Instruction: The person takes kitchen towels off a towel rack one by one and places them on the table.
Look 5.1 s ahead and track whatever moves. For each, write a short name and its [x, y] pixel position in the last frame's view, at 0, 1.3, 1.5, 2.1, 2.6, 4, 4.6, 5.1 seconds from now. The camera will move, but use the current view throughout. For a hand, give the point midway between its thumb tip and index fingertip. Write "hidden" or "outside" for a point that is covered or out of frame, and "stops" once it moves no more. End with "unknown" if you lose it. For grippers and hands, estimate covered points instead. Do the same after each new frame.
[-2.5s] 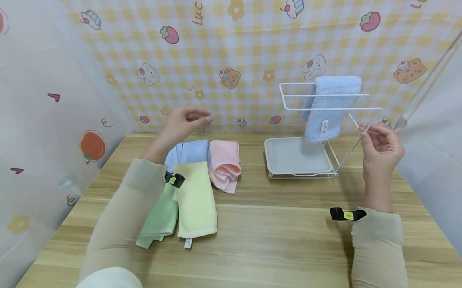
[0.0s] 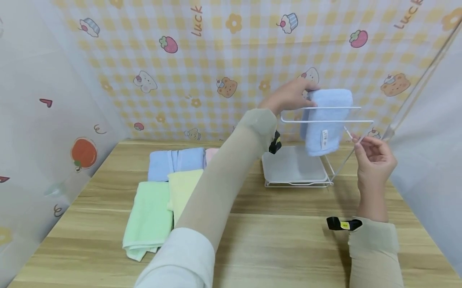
light blue towel with white label: [327, 121] [315, 117] [315, 118] [315, 118] [323, 110] [307, 70] [292, 74] [275, 92]
left hand: [319, 96] [309, 95] [308, 94] [308, 92] [310, 84] [276, 53] [253, 58] [237, 76]

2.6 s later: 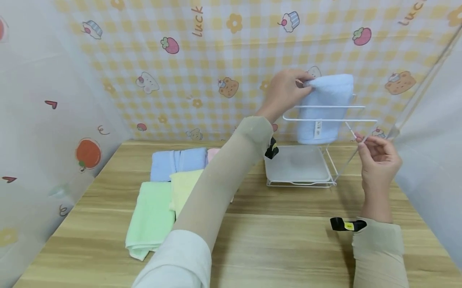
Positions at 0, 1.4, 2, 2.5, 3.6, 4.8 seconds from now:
light blue towel with white label: [325, 110] [308, 69] [293, 74] [275, 92] [240, 138] [246, 223]
left hand: [312, 83] [276, 52] [253, 58] [236, 76] [206, 116] [224, 185]

